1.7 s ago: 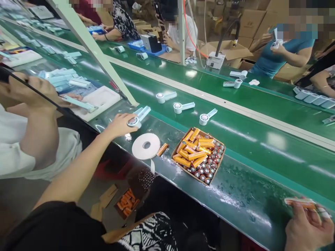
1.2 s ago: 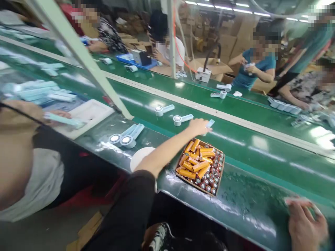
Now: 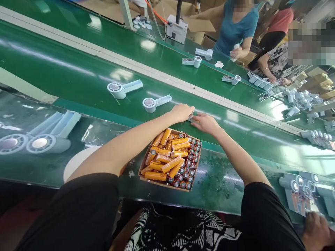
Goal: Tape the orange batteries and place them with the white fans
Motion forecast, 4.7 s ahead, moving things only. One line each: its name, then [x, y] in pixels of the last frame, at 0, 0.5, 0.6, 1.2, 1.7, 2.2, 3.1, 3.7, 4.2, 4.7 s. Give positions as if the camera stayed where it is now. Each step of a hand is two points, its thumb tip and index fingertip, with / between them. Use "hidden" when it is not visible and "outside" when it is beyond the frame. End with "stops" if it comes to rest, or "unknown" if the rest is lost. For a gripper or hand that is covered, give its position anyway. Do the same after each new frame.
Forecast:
white tape roll: [81, 163] [97, 166] [98, 163] [93, 167] [100, 170] [150, 178] [27, 156] [145, 166] [149, 166] [149, 171]
orange battery: [195, 118] [202, 116] [203, 117] [212, 119] stops
orange battery: [123, 164] [123, 164] [123, 164] [113, 160] [181, 148] [226, 147] [198, 215] [191, 177] [186, 173] [189, 174]
left hand: [188, 114]/[190, 113] [114, 165]/[115, 156] [93, 187]/[98, 166] [95, 192]/[90, 176] [124, 189]/[108, 185] [142, 197]/[150, 194] [102, 181]/[82, 176] [138, 188]/[152, 180] [143, 188]/[159, 180] [150, 190]/[162, 183]
right hand: [193, 122]/[191, 118] [196, 126]/[195, 123] [177, 137]/[175, 133] [110, 178]/[107, 154] [171, 162]/[178, 132] [235, 160]/[238, 144] [198, 228]/[189, 207] [188, 187]/[189, 169] [183, 183]/[183, 164] [184, 187]/[186, 163]

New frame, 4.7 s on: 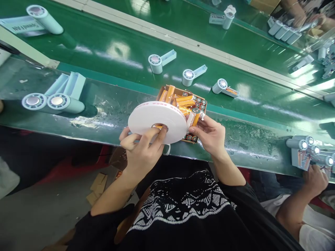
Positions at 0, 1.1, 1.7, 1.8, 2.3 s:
white tape roll: [158, 123] hidden hidden [99, 122] [99, 122]
pale blue-white handheld fan: [193, 75] hidden [208, 83] [209, 83] [211, 86]
orange battery: [195, 119] [250, 61] [220, 79] [218, 80] [220, 84]
right hand: [190, 126]/[192, 111] [232, 75]/[235, 69] [211, 91]/[209, 88] [209, 93]/[207, 91] [211, 90]/[213, 92]

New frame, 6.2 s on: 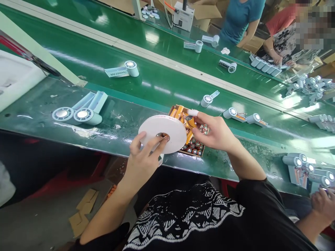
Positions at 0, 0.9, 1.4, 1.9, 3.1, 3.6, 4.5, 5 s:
white tape roll: [162, 135] [168, 140] [168, 151] [156, 139] [129, 134] [129, 134] [129, 134] [131, 139]
pale blue-white handheld fan: [209, 99] [209, 99] [209, 99] [209, 99] [243, 98] [231, 108] [221, 112] [220, 105]
orange battery: [191, 124] [207, 127] [230, 135] [241, 139] [248, 148] [258, 112] hidden hidden
left hand: [152, 149]/[167, 138] [169, 154]/[174, 145] [163, 163]/[169, 153] [167, 117]/[168, 113] [233, 113]/[227, 106] [213, 110]/[213, 111] [224, 108]/[226, 108] [135, 156]/[134, 141]
right hand: [194, 128]/[185, 119] [195, 133]/[210, 114] [301, 92]/[281, 70] [234, 145]/[242, 140] [240, 152]/[245, 148] [242, 118]/[244, 112] [217, 108]/[218, 107] [223, 113]/[223, 114]

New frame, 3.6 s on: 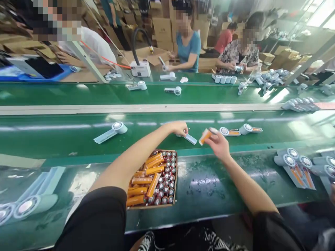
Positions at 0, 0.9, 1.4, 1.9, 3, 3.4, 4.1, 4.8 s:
white tape roll: [76, 206] [76, 206] [90, 211] [67, 192] [57, 216] [74, 212] [103, 206] [105, 207]
pale blue-white handheld fan: [187, 137] [187, 142] [190, 130] [193, 129] [195, 129] [216, 131] stops
orange battery: [206, 137] hidden hidden hidden [196, 137] [175, 163] stops
orange battery: hidden hidden hidden hidden hidden hidden [147, 168] [149, 180]
left hand: [183, 137]/[184, 137] [183, 137]/[188, 134] [99, 232]/[98, 211] [90, 208]/[82, 194] [64, 235]/[55, 217] unknown
right hand: [204, 141]/[207, 133] [183, 135]/[186, 133] [194, 136]/[195, 137] [197, 135]/[197, 134] [197, 135]/[201, 131] [151, 172]/[149, 168] [147, 174]/[149, 164] [148, 187]/[160, 176]

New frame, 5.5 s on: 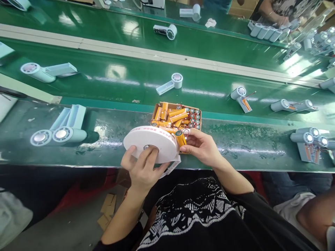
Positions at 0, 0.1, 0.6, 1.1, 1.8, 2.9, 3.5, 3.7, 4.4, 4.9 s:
white tape roll: [151, 145] [151, 145] [160, 143] [176, 128] stops
pale blue-white handheld fan: [172, 83] [172, 83] [172, 83] [172, 83] [190, 85] [207, 88] [210, 88] [207, 84] [217, 91] [219, 90]
orange battery: [181, 139] [180, 138] [195, 131] [241, 112] [237, 127] [216, 85] [212, 95] [214, 96] [224, 99] [225, 96]
left hand: [168, 158]/[158, 149] [168, 158]/[159, 149] [169, 154]/[165, 144] [178, 147]/[178, 132] [184, 88]/[186, 92] [206, 86]/[207, 87] [210, 86]/[213, 87] [207, 81]/[210, 78] [142, 141]/[137, 127] [139, 129]/[141, 122]
right hand: [179, 151]/[179, 135] [180, 150]/[178, 135] [187, 137]/[194, 126] [238, 113]/[251, 100] [236, 128]/[240, 124] [213, 88]/[214, 84] [206, 96]/[209, 92] [207, 95]/[210, 96] [220, 103]/[225, 93] [227, 101]/[228, 95]

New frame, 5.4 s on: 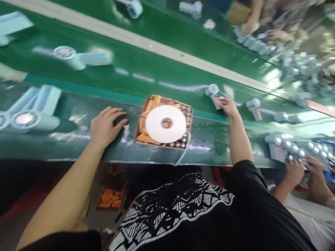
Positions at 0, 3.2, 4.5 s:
white tape roll: [166, 123] [175, 118] [137, 136]
pale blue-white handheld fan: [214, 94] hidden [205, 109]
left hand: [128, 117]/[131, 113] [169, 138]/[175, 122] [138, 154]/[137, 142]

